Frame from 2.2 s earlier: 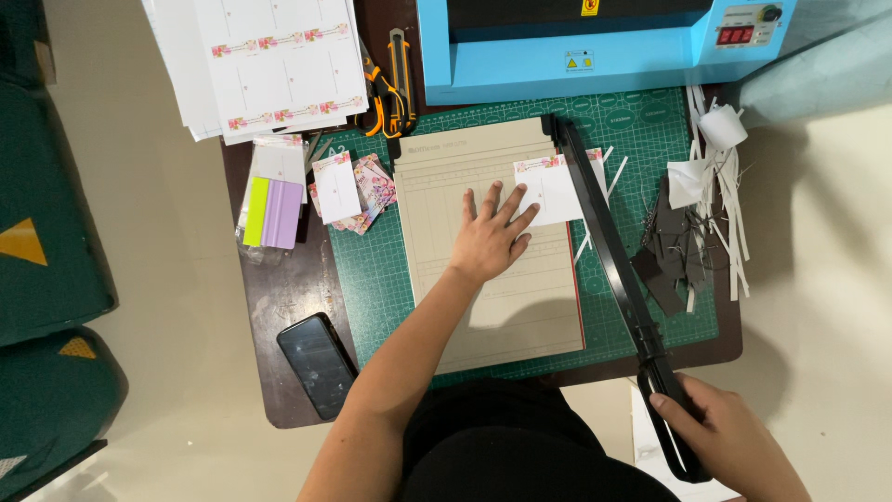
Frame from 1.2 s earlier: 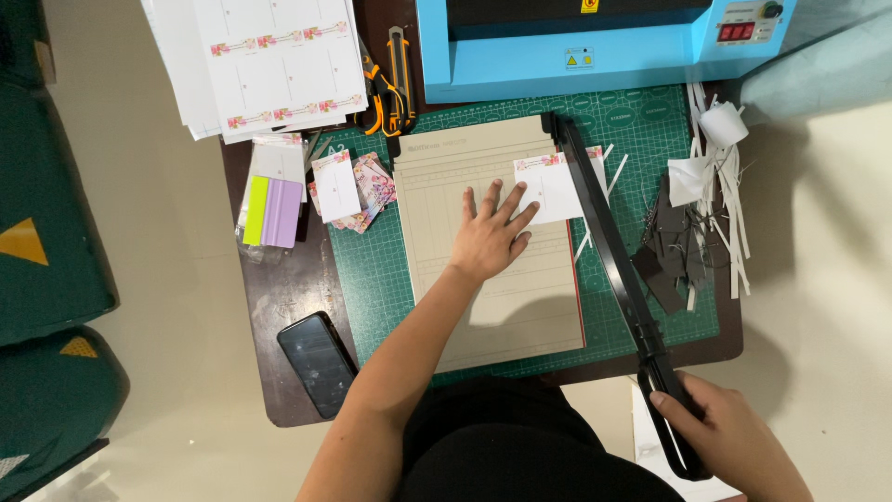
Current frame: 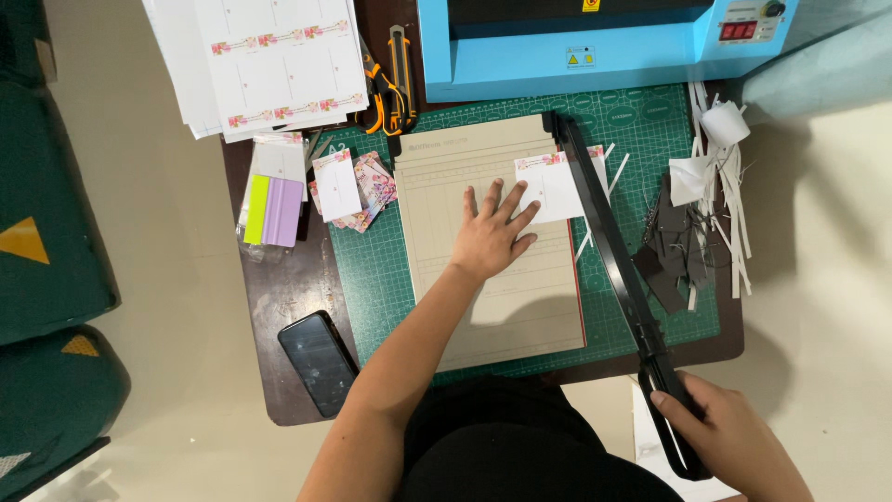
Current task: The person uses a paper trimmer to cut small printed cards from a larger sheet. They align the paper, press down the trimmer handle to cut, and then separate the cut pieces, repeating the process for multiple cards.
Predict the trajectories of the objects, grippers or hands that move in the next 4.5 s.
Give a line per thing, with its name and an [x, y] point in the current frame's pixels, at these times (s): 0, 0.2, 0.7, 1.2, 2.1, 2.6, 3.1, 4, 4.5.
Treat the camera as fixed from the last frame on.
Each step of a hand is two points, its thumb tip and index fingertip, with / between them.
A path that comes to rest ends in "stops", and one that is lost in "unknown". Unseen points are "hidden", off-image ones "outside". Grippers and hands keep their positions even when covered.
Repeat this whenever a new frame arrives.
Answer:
black paper trimmer blade arm: [630, 297] [630, 297] [590, 280] [620, 295] stops
right hand: [657, 395]/[676, 422] [657, 394]/[682, 424] [600, 385]/[627, 401] [647, 396]/[678, 425] stops

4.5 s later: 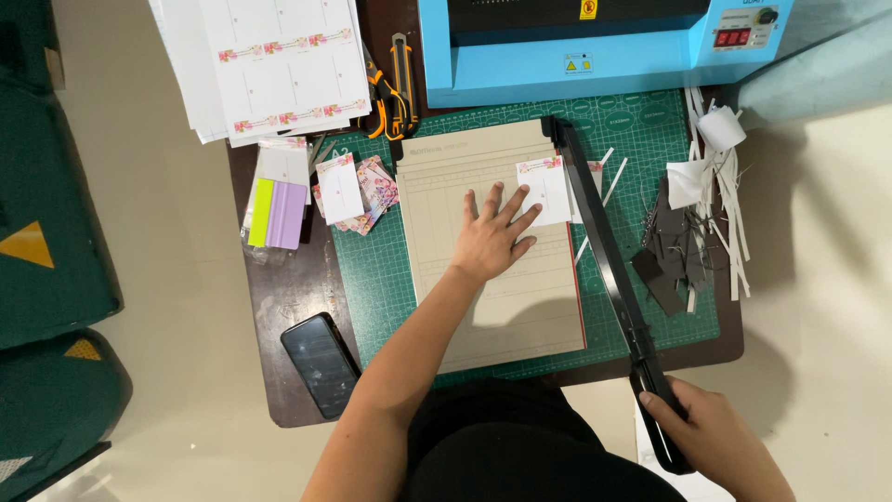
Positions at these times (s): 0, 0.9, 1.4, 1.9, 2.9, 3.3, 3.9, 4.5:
left hand: [535, 239]/[539, 206] [535, 240]/[539, 206] [535, 240]/[538, 206] [533, 238]/[536, 207] [531, 224]/[551, 209] stops
right hand: [647, 397]/[675, 426] [645, 396]/[674, 426] [627, 391]/[648, 413] [654, 392]/[678, 418] stops

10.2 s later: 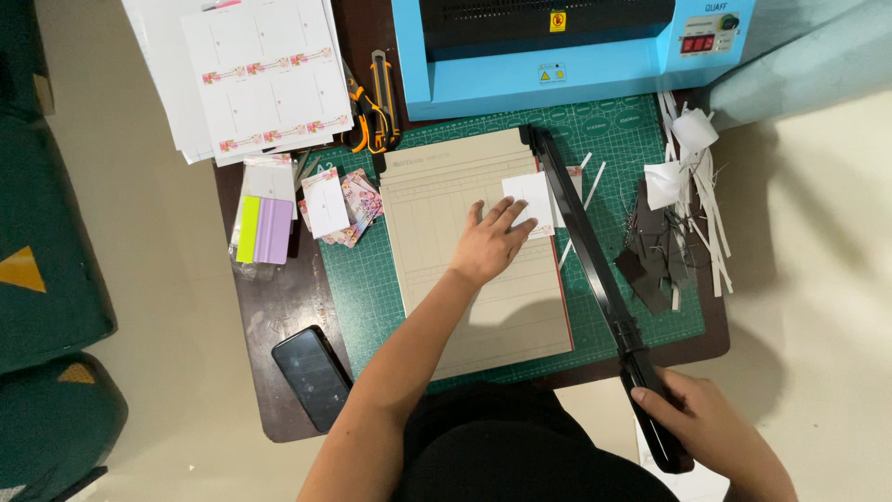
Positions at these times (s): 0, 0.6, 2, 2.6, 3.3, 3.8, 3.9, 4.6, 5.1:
black paper trimmer blade arm: [608, 298] [609, 298] [609, 300] [572, 282] [603, 296] stops
white card with floral border: [528, 206] [528, 206] [528, 206] [528, 206] [504, 223] [444, 234] [420, 233] [478, 309] [491, 340]
white card with floral border: [569, 197] [569, 197] [569, 197] [569, 197] [569, 197] [581, 201] [602, 194] [585, 360] [535, 376]
left hand: [524, 233]/[534, 223] [525, 233]/[534, 221] [524, 233]/[535, 221] [524, 231]/[535, 222] [511, 242]/[524, 206] [452, 243]/[438, 212] [430, 244]/[406, 226] [448, 283]/[467, 279] [463, 315]/[481, 305]
right hand: [635, 394]/[667, 415] [635, 392]/[666, 416] [634, 393]/[666, 417] [587, 381]/[605, 393] [599, 237]/[609, 217] [587, 199]/[595, 180] [606, 203]/[615, 182] [632, 339]/[614, 312] [572, 353]/[564, 328]

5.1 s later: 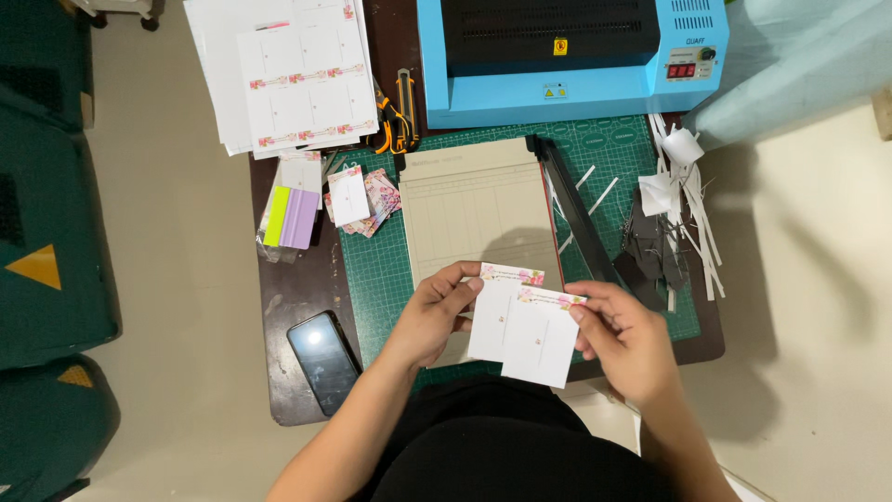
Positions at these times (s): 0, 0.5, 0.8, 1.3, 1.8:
white card with floral border: [500, 314] [503, 327] [498, 317] [366, 225] [366, 209]
white card with floral border: [542, 336] [515, 331] [503, 317] [369, 225] [369, 210]
left hand: [478, 281]/[493, 274] [498, 317]/[500, 288] [487, 302]/[488, 276] [350, 211]/[336, 195] [374, 134]/[343, 97]
right hand: [576, 311]/[569, 290] [558, 304]/[547, 291] [530, 317]/[534, 284] [515, 335]/[515, 312] [526, 328]/[520, 315]

